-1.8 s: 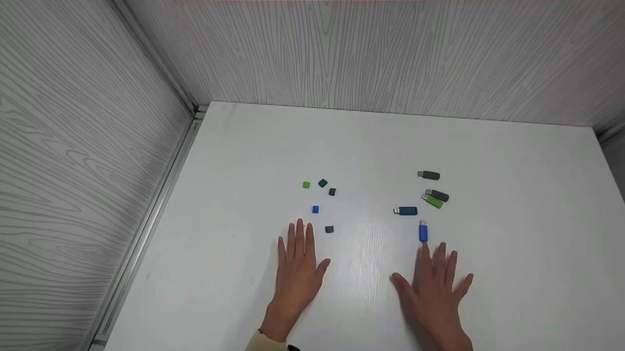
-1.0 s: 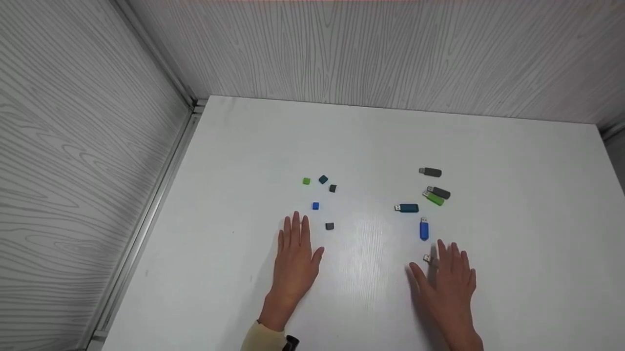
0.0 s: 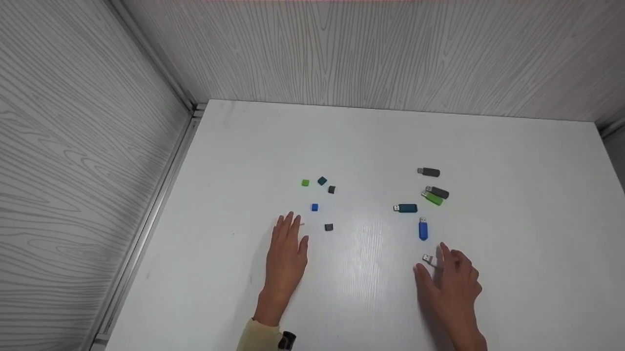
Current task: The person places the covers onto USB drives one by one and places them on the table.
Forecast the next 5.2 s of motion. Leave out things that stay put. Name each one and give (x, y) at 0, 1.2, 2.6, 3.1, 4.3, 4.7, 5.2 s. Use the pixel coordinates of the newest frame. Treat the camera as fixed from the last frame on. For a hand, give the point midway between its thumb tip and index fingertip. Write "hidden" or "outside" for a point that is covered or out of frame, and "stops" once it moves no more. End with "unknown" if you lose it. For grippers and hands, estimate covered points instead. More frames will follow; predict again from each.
right hand: (427, 250) (427, 257) (431, 258) (435, 259) (438, 262) stops

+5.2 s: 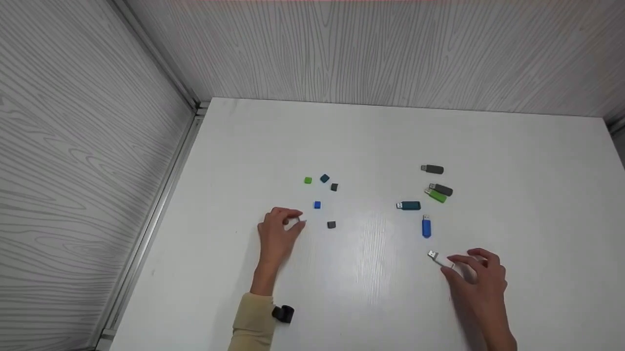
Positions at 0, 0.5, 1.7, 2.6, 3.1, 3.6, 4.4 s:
white USB drive: (440, 258) (445, 257) (437, 257) (423, 250) (414, 249) (405, 247) (392, 244)
white USB cap: (303, 217) (301, 217) (301, 219) (313, 226) (320, 229) (328, 233) (334, 233)
left hand: (300, 213) (298, 213) (298, 216) (310, 223) (318, 227) (325, 230) (331, 229)
right hand: (443, 260) (447, 259) (439, 255) (425, 248) (415, 245) (407, 245) (395, 243)

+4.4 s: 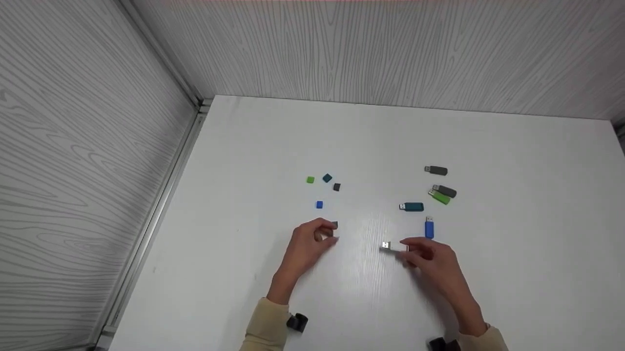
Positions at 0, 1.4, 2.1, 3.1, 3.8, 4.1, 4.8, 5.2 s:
white USB drive: (394, 246) (384, 243) (380, 244) stops
white USB cap: (336, 233) (355, 237) (360, 241) (364, 242) stops
left hand: (333, 230) (351, 234) (357, 237) (361, 238) stops
right hand: (397, 244) (387, 240) (383, 240) (381, 241) stops

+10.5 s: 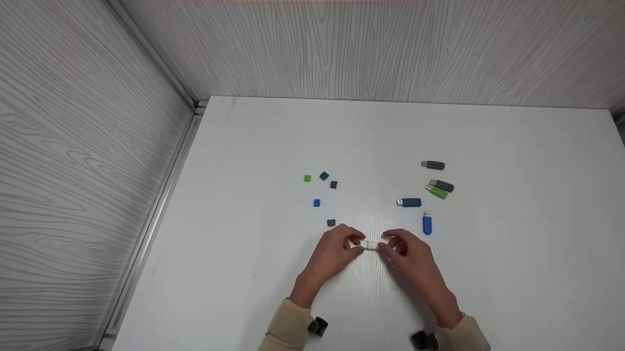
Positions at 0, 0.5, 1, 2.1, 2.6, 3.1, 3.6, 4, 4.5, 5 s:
left hand: (359, 238) (358, 236) (351, 230) (334, 219) (328, 217) (325, 216) (323, 216) (320, 216) stops
right hand: (377, 236) (383, 233) (392, 232) (413, 226) (419, 226) (424, 226) stops

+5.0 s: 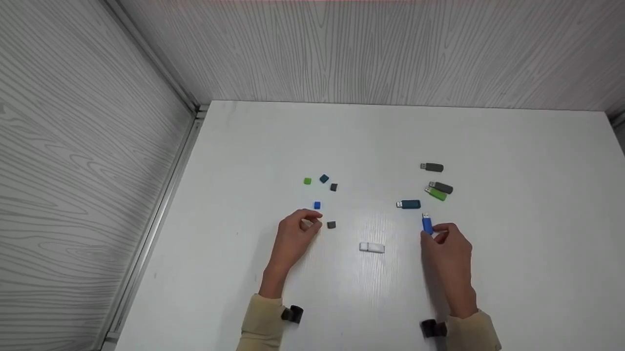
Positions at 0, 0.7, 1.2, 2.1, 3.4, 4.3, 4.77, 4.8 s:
left hand: (317, 215) (315, 213) (312, 207) (311, 200) (314, 200) stops

